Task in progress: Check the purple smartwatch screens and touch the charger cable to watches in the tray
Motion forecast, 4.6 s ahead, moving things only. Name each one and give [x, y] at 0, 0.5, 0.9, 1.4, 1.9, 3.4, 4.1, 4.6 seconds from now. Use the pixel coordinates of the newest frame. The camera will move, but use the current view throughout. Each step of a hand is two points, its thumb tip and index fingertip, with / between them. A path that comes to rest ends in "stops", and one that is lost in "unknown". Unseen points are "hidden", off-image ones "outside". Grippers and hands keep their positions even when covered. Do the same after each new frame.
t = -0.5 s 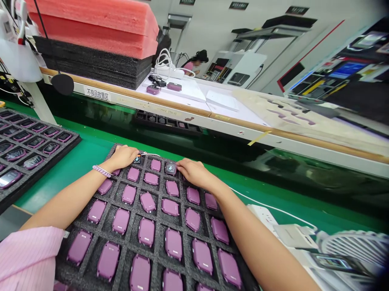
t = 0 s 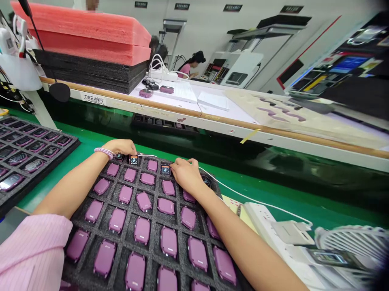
white charger cable: [226, 187] [222, 183] [222, 181] [186, 159] [219, 178] [188, 162] [195, 177] [196, 174]
second white charger cable: [198, 187] [217, 196] [220, 198] [236, 217] [258, 264] [253, 266] [256, 271] [255, 269]
purple smartwatch: hidden hidden hidden hidden hidden hidden [111, 170] [113, 162]
left hand: [134, 154]/[132, 158] [152, 167]/[154, 169] [154, 158]/[153, 158] [155, 157]/[150, 166] [154, 158]/[151, 165] [149, 142]/[149, 142] [112, 172]/[114, 171] [118, 157]/[115, 158]
right hand: [174, 167]/[171, 171] [173, 167]/[170, 170] [173, 168]/[170, 170] [202, 167]/[199, 169] [222, 202]/[219, 207] [219, 196]/[209, 195] [215, 196]/[208, 197] [217, 192]/[210, 193]

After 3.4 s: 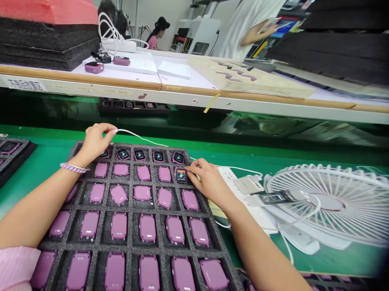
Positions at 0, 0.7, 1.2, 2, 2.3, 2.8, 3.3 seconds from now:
white charger cable: [159, 144] [167, 158] [168, 155] [144, 159] [153, 159] [151, 154] [145, 160]
second white charger cable: [223, 226] [226, 230] [224, 231] [210, 188] [207, 175] [212, 175] [212, 185]
purple smartwatch: hidden [79, 171] [78, 162] [77, 173] [82, 172] [80, 166] [78, 168]
left hand: [115, 131]/[117, 131] [80, 174]/[82, 172] [80, 155]/[82, 156] [80, 160]/[74, 172] [79, 158]/[80, 171] [79, 155]/[86, 162] [79, 156]/[81, 160]
right hand: [191, 170]/[184, 171] [188, 172]/[183, 173] [188, 168]/[183, 170] [171, 169]/[168, 171] [169, 169]/[166, 169] [170, 161]/[166, 164] [169, 165]/[168, 169]

